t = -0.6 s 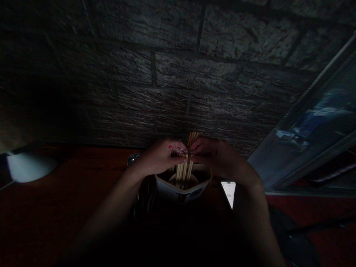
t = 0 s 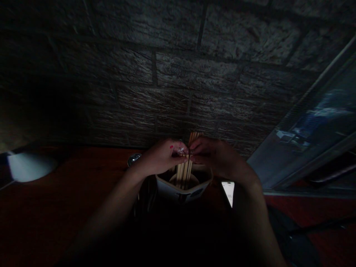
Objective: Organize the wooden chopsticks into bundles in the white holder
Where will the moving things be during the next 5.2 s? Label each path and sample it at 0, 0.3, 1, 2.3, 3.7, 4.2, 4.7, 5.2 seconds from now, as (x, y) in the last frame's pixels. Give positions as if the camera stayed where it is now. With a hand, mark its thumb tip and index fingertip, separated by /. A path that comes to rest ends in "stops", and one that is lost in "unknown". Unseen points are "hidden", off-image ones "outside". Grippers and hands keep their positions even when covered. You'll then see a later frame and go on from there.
brown wooden chopstick bundle: (193, 140) (193, 140) (193, 140) (193, 140) (193, 140) (198, 146) (195, 147) (195, 148)
left hand: (189, 160)/(191, 158) (188, 160)/(190, 157) (189, 163)/(189, 155) (188, 162)/(188, 155) (162, 130)/(159, 132) (169, 129)/(167, 130) (168, 126)/(166, 124) (178, 132)/(178, 130)
right hand: (191, 159)/(189, 153) (193, 161)/(190, 155) (192, 163)/(190, 165) (190, 165)/(188, 169) (211, 147)/(209, 139) (196, 143)/(192, 139) (192, 146)/(187, 144) (191, 144)/(186, 143)

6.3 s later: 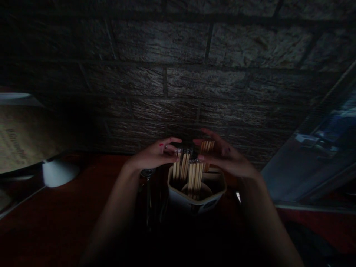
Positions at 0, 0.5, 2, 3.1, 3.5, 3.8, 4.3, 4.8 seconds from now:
left hand: (180, 159)/(183, 144) (186, 157)/(186, 136) (191, 156)/(187, 135) (199, 144)/(199, 136) (203, 147)/(202, 137) (205, 146)/(203, 132) (211, 148)/(209, 134) (209, 147)/(208, 136)
right hand: (199, 159)/(201, 130) (199, 157)/(200, 129) (205, 155)/(202, 132) (210, 153)/(207, 144) (211, 152)/(208, 146) (211, 156)/(206, 150) (211, 155)/(208, 152) (211, 157)/(209, 152)

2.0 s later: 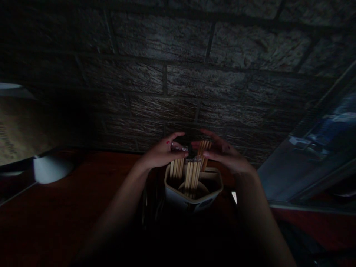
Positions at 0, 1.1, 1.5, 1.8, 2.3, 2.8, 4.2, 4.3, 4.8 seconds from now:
left hand: (188, 155)/(186, 134) (197, 143)/(197, 135) (201, 146)/(200, 136) (203, 145)/(202, 132) (209, 147)/(207, 133) (207, 146)/(207, 136) (208, 151)/(209, 146) stops
right hand: (202, 154)/(200, 131) (208, 152)/(205, 143) (208, 152)/(206, 146) (208, 155)/(204, 149) (209, 154)/(206, 151) (209, 156)/(207, 152) (207, 160)/(201, 157) (207, 160)/(201, 157) (206, 164)/(201, 161)

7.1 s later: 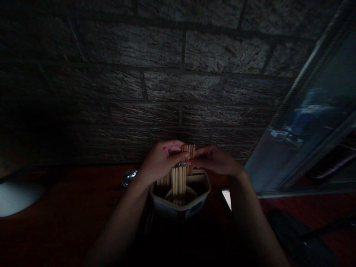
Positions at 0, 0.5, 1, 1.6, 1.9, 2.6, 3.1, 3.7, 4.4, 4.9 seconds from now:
left hand: (190, 154)/(192, 151) (190, 154)/(191, 149) (188, 154)/(189, 148) (187, 156)/(190, 157) (187, 155)/(189, 155) (188, 156)/(190, 158) (187, 156)/(189, 158) (190, 155)/(188, 140) (189, 155)/(191, 151) (191, 156)/(190, 146)
right hand: (188, 165)/(182, 163) (187, 166)/(183, 164) (189, 166)/(184, 163) (188, 167)/(185, 166) (189, 164)/(185, 165) (190, 169)/(186, 168) (189, 171)/(188, 169) (189, 168)/(186, 167) (189, 170)/(188, 169) (189, 170)/(185, 167)

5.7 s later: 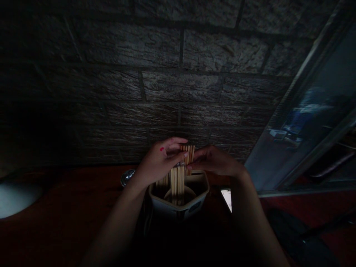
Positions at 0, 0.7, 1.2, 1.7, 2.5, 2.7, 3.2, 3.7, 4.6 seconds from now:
left hand: (189, 154)/(189, 143) (189, 155)/(190, 145) (189, 155)/(189, 145) (188, 155)/(190, 150) (189, 156)/(191, 149) (189, 155)/(189, 146) (186, 153)/(189, 149) (188, 156)/(188, 155) (188, 157)/(186, 160)
right hand: (188, 170)/(186, 170) (189, 172)/(187, 171) (189, 173)/(187, 172) (189, 171)/(188, 172) (187, 170)/(182, 169) (187, 168)/(182, 167) (191, 166)/(187, 164) (191, 162)/(188, 162) (189, 166)/(185, 164)

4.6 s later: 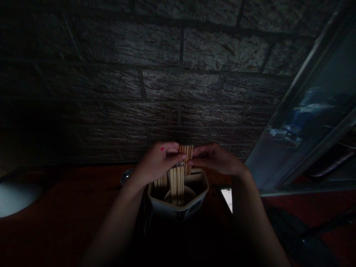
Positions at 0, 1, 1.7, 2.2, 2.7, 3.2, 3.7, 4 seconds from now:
left hand: (188, 156)/(186, 159) (185, 155)/(185, 149) (186, 153)/(185, 144) (186, 153)/(185, 144) (186, 153)/(184, 143) (189, 153)/(188, 142) (188, 150)/(187, 138) (188, 150)/(186, 137)

